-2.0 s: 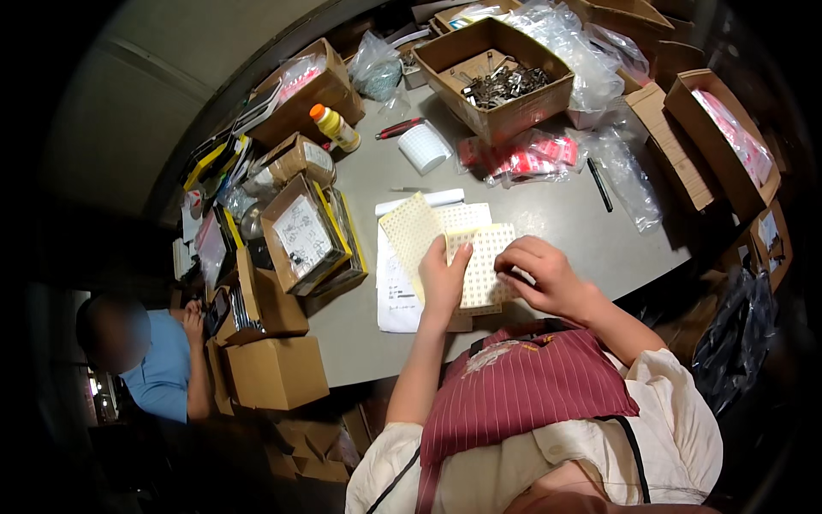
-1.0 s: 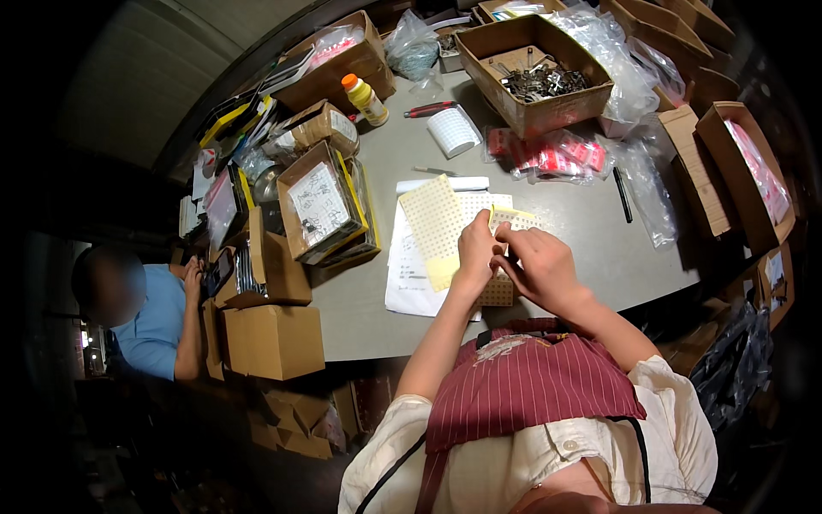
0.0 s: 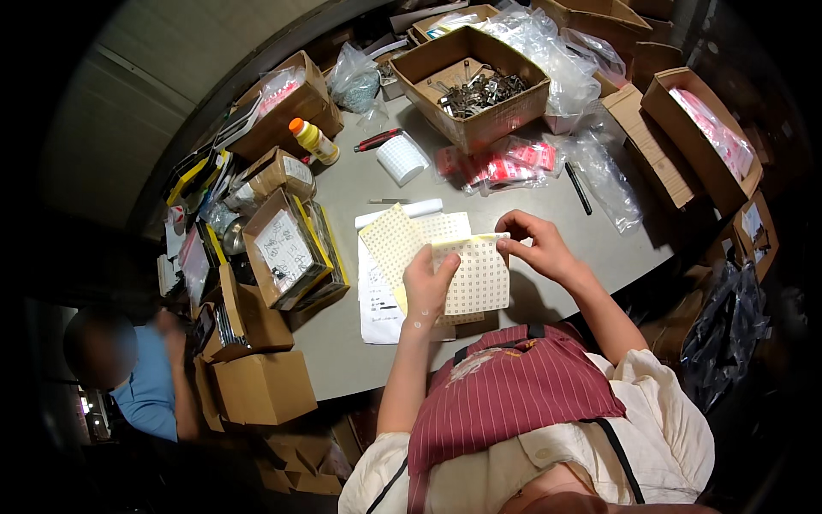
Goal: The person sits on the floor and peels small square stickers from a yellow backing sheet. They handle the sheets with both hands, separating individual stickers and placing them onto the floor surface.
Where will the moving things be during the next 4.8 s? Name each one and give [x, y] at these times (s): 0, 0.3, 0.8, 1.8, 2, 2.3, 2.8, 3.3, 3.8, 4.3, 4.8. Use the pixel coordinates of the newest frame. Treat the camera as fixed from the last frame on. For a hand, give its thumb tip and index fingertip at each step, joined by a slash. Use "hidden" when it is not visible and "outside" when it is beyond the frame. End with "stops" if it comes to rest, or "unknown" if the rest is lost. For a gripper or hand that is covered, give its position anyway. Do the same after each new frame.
folded yellow-backed sticker sheet: [473, 274] [474, 277] [479, 255] [479, 274] [481, 273] [480, 243] [479, 253] [489, 258] [484, 258] [520, 270] [565, 241]
left hand: [455, 255]/[454, 247] [457, 256]/[456, 248] [461, 235]/[463, 232] [460, 253]/[461, 244] [461, 252]/[463, 244] [462, 235]/[464, 228] [466, 241]/[460, 229] [456, 252]/[450, 237] [456, 267]/[454, 252] [478, 289]/[477, 276] [416, 307]/[412, 289]
right hand: [501, 243]/[502, 235] [503, 245]/[502, 234] [475, 295]/[473, 286] [510, 239]/[508, 229] [514, 240]/[509, 229] [477, 297]/[476, 289] [482, 245]/[483, 212] [514, 228]/[512, 203] [514, 227]/[513, 212] [536, 242]/[535, 246] [588, 230]/[585, 235]

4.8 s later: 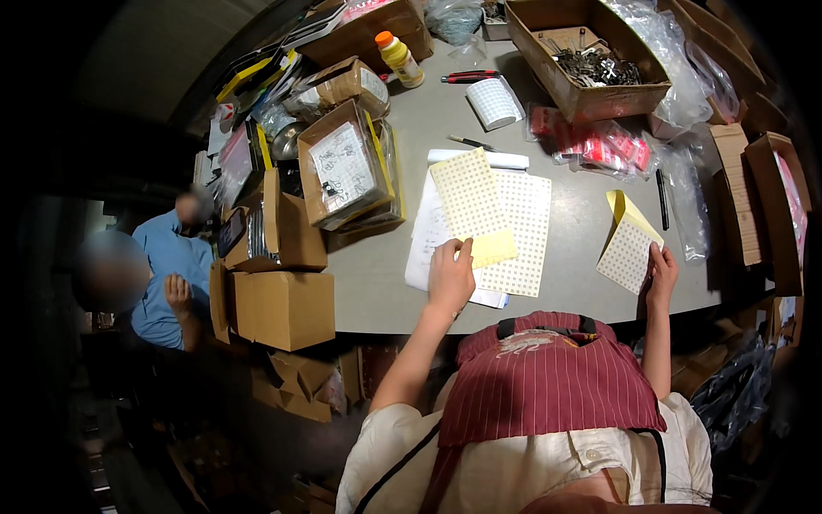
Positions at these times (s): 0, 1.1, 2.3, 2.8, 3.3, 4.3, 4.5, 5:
folded yellow-backed sticker sheet: [629, 244] [565, 216] [573, 222] stops
flat sticker sheet with bare yellow strip: [473, 209] [476, 212] [553, 266] [550, 275] [554, 266] [549, 256] [543, 271] [530, 254]
left hand: [468, 261]/[469, 242] [452, 183]/[430, 177] [505, 219]/[515, 207] [513, 225]/[523, 211] [533, 219]/[540, 218] [526, 224]/[534, 217] [531, 235]/[535, 224] [515, 216]/[522, 205]
right hand: [655, 243]/[651, 247] [589, 226]/[602, 198] [534, 211]/[538, 198] [542, 209]/[545, 205] [507, 269]/[503, 264] [551, 211]/[552, 202] [537, 239]/[537, 230] [558, 220]/[556, 207]

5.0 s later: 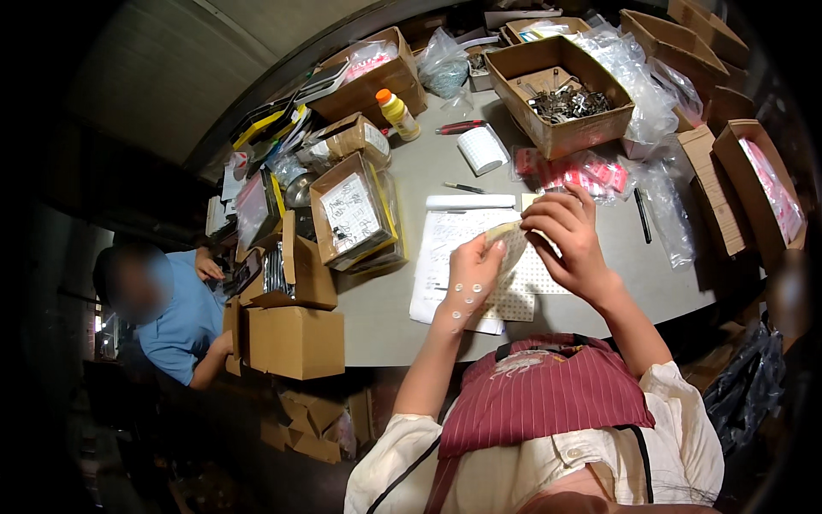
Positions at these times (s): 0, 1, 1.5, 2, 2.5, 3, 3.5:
flat sticker sheet with bare yellow strip: [506, 260] [511, 261] [509, 259] [528, 257] [548, 245] [553, 244] [527, 226]
left hand: [503, 244]/[509, 235] [507, 229]/[519, 222] [503, 214]/[513, 210] [506, 217]/[515, 200] [510, 260]/[515, 244] [533, 289]/[534, 263] [515, 270]/[512, 245]
right hand: [536, 239]/[532, 228] [523, 259]/[518, 252] [517, 298]/[504, 293] [557, 245]/[554, 233] [579, 224]/[575, 213] [586, 220]/[581, 209] [564, 258]/[560, 216]

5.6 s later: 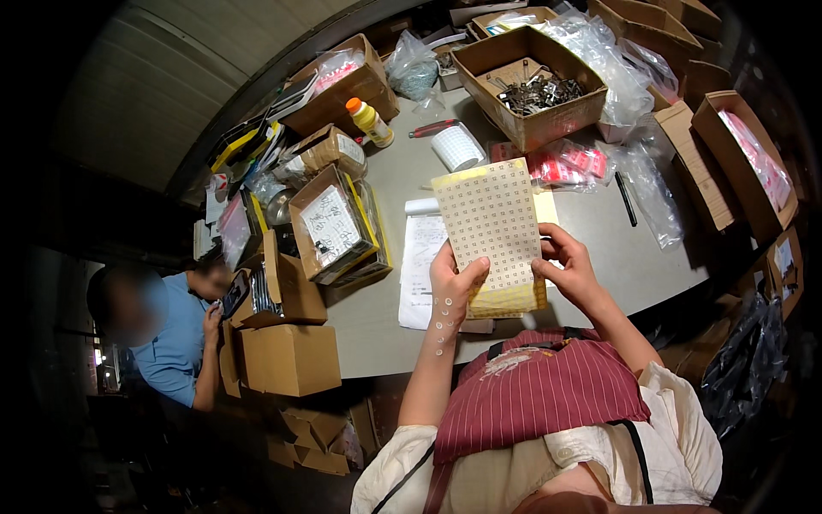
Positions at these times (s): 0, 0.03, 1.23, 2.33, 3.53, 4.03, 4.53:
flat sticker sheet with bare yellow strip: [493, 239] [493, 239] [487, 247] [481, 255] [436, 255] [441, 245] [441, 245]
left hand: [484, 255]/[478, 238] [484, 254]/[478, 238] [472, 241]/[465, 226] [459, 232]/[451, 215] [415, 213]/[404, 195] [508, 254]/[498, 234] [495, 256]/[480, 229]
right hand: [535, 265]/[529, 232] [535, 265]/[528, 233] [533, 271]/[524, 241] [531, 274]/[521, 244] [552, 234]/[558, 208] [551, 242]/[559, 218] [570, 245]/[564, 206]

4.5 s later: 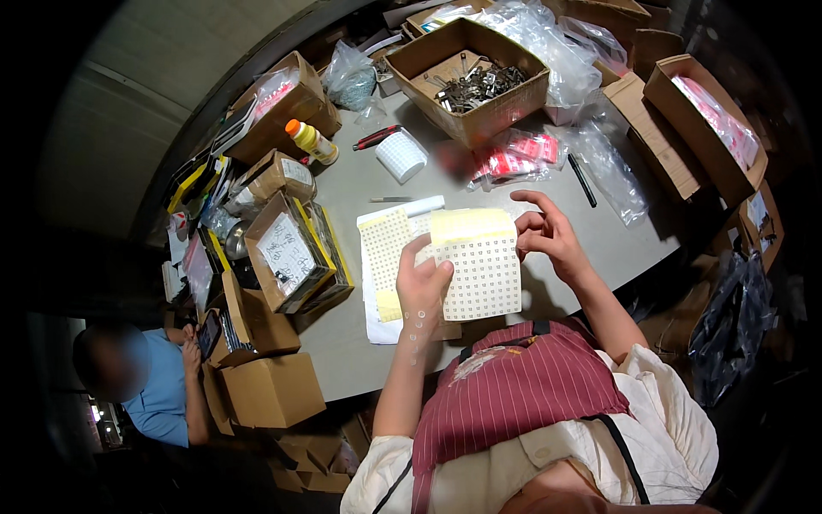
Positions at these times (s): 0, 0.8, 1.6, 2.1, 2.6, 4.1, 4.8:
folded yellow-backed sticker sheet: [477, 263] [482, 267] [476, 265] [472, 264] [469, 250] [474, 295] [475, 291]
left hand: [449, 265]/[430, 238] [453, 271]/[433, 244] [448, 269]/[427, 244] [441, 268]/[420, 244] [450, 277]/[429, 246] [463, 262]/[459, 254] [461, 248]/[455, 244]
right hand: [525, 241]/[514, 201] [522, 253]/[508, 210] [519, 265]/[503, 215] [520, 267]/[502, 219] [522, 248]/[517, 230] [500, 258]/[492, 245] [488, 244]/[482, 237]

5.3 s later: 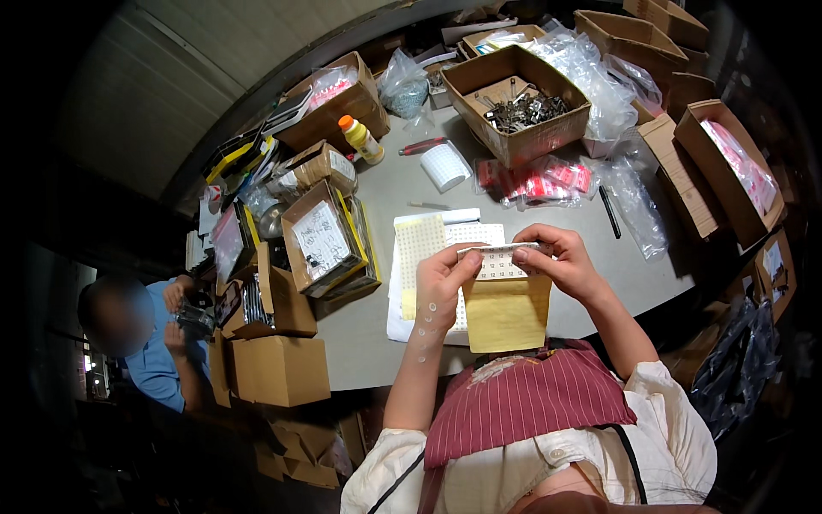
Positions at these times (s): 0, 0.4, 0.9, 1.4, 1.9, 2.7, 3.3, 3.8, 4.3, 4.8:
folded yellow-backed sticker sheet: [506, 294] [505, 296] [504, 294] [511, 294] [549, 229] [558, 241] [556, 243] [553, 244] [539, 243] [550, 242]
left hand: [476, 253]/[484, 245] [478, 260]/[484, 251] [469, 258]/[476, 249] [457, 257]/[473, 256] [407, 285]/[415, 278] [435, 321]/[428, 302] [437, 320]/[422, 294] [432, 317]/[419, 293] [421, 316]/[409, 294] [434, 318]/[419, 292]
right hand: [521, 255]/[514, 250] [520, 259]/[514, 252] [528, 248]/[525, 247] [538, 240]/[536, 242] [597, 228]/[589, 219] [587, 267]/[588, 252] [583, 270]/[581, 250] [580, 273]/[576, 258] [560, 269]/[556, 261] [573, 272]/[571, 270]

